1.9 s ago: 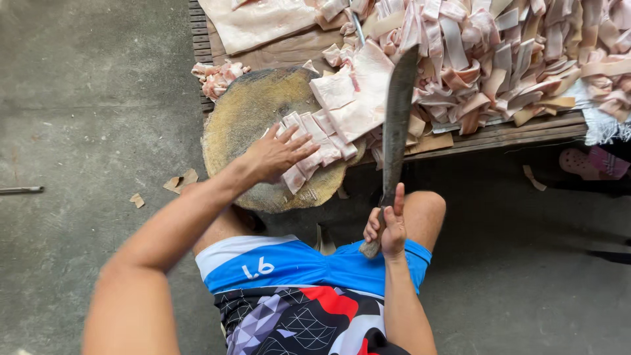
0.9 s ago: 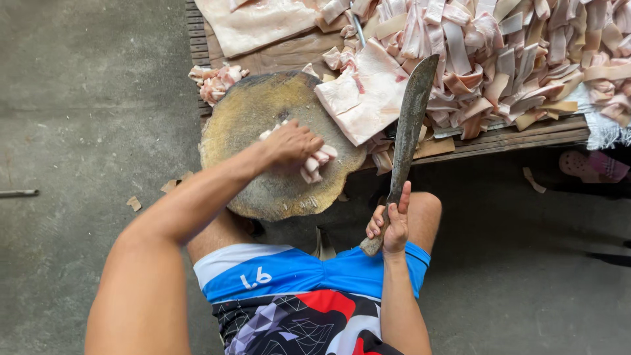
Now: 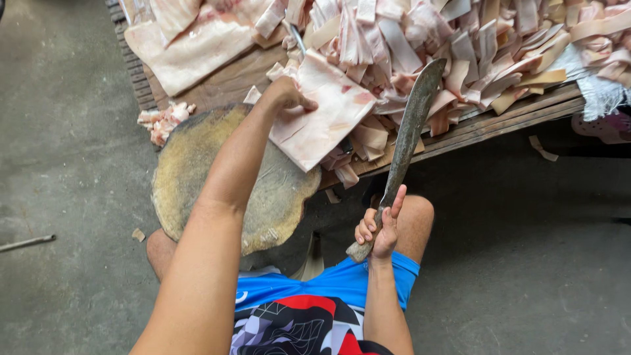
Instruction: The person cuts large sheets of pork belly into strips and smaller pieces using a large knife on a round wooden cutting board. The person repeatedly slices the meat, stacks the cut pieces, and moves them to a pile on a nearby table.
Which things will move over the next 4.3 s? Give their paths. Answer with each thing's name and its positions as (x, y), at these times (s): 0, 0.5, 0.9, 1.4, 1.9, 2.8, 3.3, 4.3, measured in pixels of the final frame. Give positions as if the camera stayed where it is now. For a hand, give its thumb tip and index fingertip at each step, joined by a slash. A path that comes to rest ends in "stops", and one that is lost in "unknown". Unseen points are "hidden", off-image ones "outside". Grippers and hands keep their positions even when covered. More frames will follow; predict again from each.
large knife with wooden handle: (403, 155) (380, 150) (300, 179) (304, 191) (304, 183) (260, 194) (259, 182) (386, 216)
pork belly slab with red marks: (320, 110) (273, 150) (248, 163) (255, 161) (244, 180) (247, 186) (242, 178) (245, 184)
left hand: (314, 105)/(297, 94) (253, 165)/(249, 159) (209, 210)/(185, 193) (200, 160)/(174, 147) (201, 206)/(199, 197) (205, 207)/(203, 194) (197, 203)/(194, 191) (204, 200)/(204, 188)
right hand: (391, 210)/(404, 188) (380, 215)/(389, 188) (320, 224)/(324, 194) (322, 235)/(326, 205) (313, 242)/(319, 212) (282, 246)/(279, 218) (285, 235)/(277, 216) (304, 296)/(290, 297)

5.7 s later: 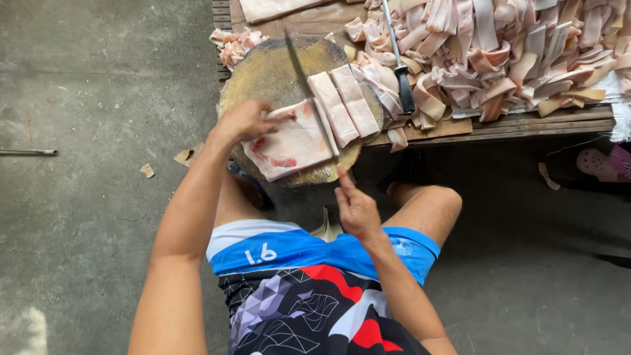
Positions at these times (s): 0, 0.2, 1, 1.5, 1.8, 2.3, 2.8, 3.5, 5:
large knife with wooden handle: (323, 126) (318, 141) (318, 150) (329, 162) (336, 140) (332, 144) (299, 147) (303, 142) (284, 152)
pork belly slab with red marks: (290, 141) (288, 144) (279, 146) (249, 137) (291, 142) (283, 150) (279, 141) (274, 140) (276, 147)
left hand: (277, 130)/(269, 113) (262, 139)/(261, 131) (247, 129)/(243, 121) (230, 125)/(230, 114) (273, 138)/(270, 133) (259, 148)/(259, 141) (272, 161)/(266, 155) (270, 159)/(264, 153) (268, 158)/(270, 164)
right hand: (337, 192)/(342, 166) (331, 196)/(334, 168) (333, 196)/(336, 169) (346, 215)/(350, 189) (348, 190)/(353, 164) (342, 201)/(349, 174) (312, 202)/(314, 175) (323, 202)/(326, 174) (306, 208)/(304, 182)

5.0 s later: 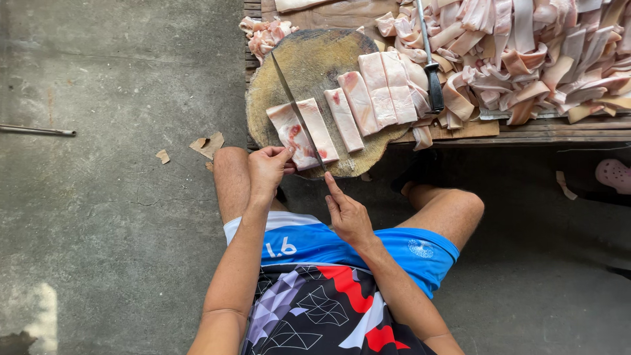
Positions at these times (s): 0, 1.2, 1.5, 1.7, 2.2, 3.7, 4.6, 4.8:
large knife with wooden handle: (310, 140) (311, 139) (304, 138) (320, 149) (362, 143) (350, 127) (314, 138) (316, 129)
pork belly slab with red marks: (300, 134) (301, 134) (298, 154) (262, 129) (284, 152) (302, 158) stops
left hand: (291, 146)/(292, 151) (287, 122)/(275, 112) (305, 145)/(299, 137) (250, 122)/(248, 117) (272, 160)/(269, 160) (293, 160)/(293, 149) stops
right hand: (327, 199)/(328, 172) (327, 200)/(327, 175) (322, 193)/(323, 166) (338, 203)/(341, 176) (366, 203)/(376, 173) (360, 216)/(374, 194) (331, 196)/(331, 172) (337, 198)/(338, 170)

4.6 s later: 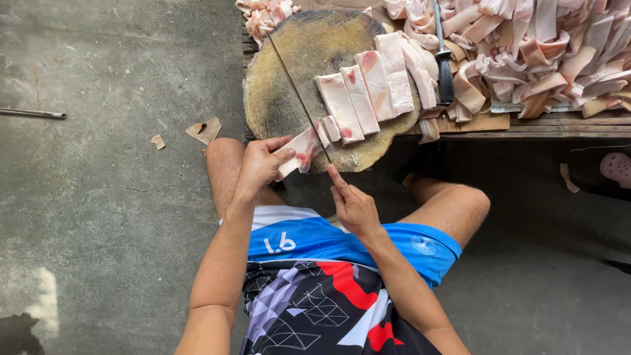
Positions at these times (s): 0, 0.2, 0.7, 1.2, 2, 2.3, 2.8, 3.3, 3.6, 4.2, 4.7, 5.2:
large knife with wooden handle: (314, 128) (316, 119) (316, 123) (333, 116) (320, 144) (332, 152) (335, 167) (324, 164) (324, 172) (352, 179) (324, 152) (351, 196)
pork belly slab with red marks: (299, 151) (300, 149) (299, 143) (301, 144) (300, 144) (305, 143) (296, 146) (293, 149) (295, 156) (317, 128) stops
left hand: (292, 151)/(292, 139) (293, 148)/(293, 136) (290, 151)/(291, 140) (297, 152)/(294, 144) (301, 146)/(300, 148) (315, 158)/(292, 143) (294, 141)/(297, 142) (292, 148)/(294, 145) (288, 145)/(291, 142) (307, 133)/(310, 132) (306, 135)/(307, 131) (293, 126)/(298, 123)
right hand: (331, 189)/(330, 164) (337, 192)/(339, 164) (337, 183)/(338, 159) (349, 193)/(354, 165) (341, 209)/(342, 181) (350, 217)/(353, 188) (357, 233)/(357, 201) (345, 224)/(345, 192) (352, 236)/(350, 203) (372, 256)/(375, 224) (345, 209)/(341, 184) (369, 257)/(370, 229)

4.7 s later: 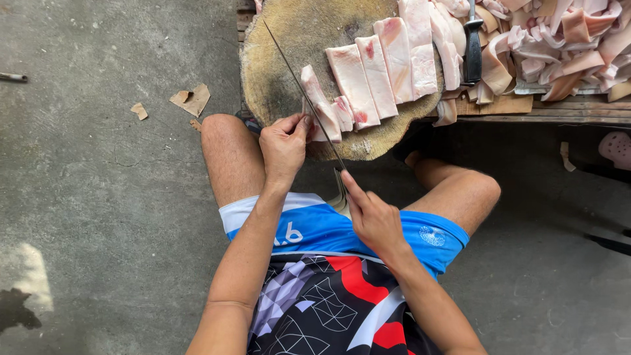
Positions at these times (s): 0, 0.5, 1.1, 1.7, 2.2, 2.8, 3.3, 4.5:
large knife with wooden handle: (327, 138) (355, 186) (365, 193) (341, 150) (380, 141) (376, 123) (350, 114) (335, 123)
pork belly slab with red marks: (319, 105) (320, 109) (324, 117) (324, 110) (319, 117) (292, 117) (300, 132) (299, 136)
left hand: (307, 118)/(308, 114) (293, 108)/(298, 104) (320, 117)/(313, 104) (316, 130)/(314, 128) outside (301, 138)/(280, 116) (290, 131)/(281, 115) (286, 138)/(284, 127)
right hand: (349, 200)/(345, 174) (373, 251)/(375, 222) (385, 263)/(388, 232) (357, 213)/(359, 182) (384, 196)/(381, 172) (381, 193)/(393, 160) (362, 176)/(370, 143) (351, 183)/(354, 153)

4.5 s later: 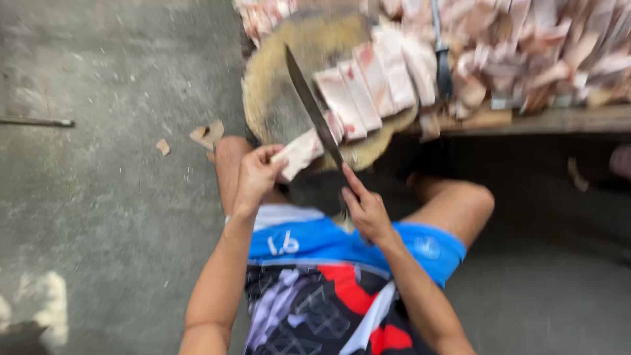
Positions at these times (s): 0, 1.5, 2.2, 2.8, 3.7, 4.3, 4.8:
large knife with wooden handle: (329, 141) (325, 109) (319, 126) (320, 121) (325, 129) (314, 135) (315, 142)
pork belly slab with red marks: (299, 155) (301, 152) (306, 149) (306, 142) (302, 136) (307, 145) (308, 148)
left hand: (286, 156)/(285, 147) (293, 155)/(289, 146) (296, 151)/(293, 142) (293, 143)/(284, 134) (293, 139)/(284, 131) (297, 142)/(291, 137) (295, 139)/(290, 133)
right hand: (345, 196)/(347, 168) (347, 185)/(349, 157) (339, 195)/(338, 173) (344, 187)/(344, 159) (342, 187)/(344, 159) (330, 190)/(329, 160) (334, 193)/(333, 165)

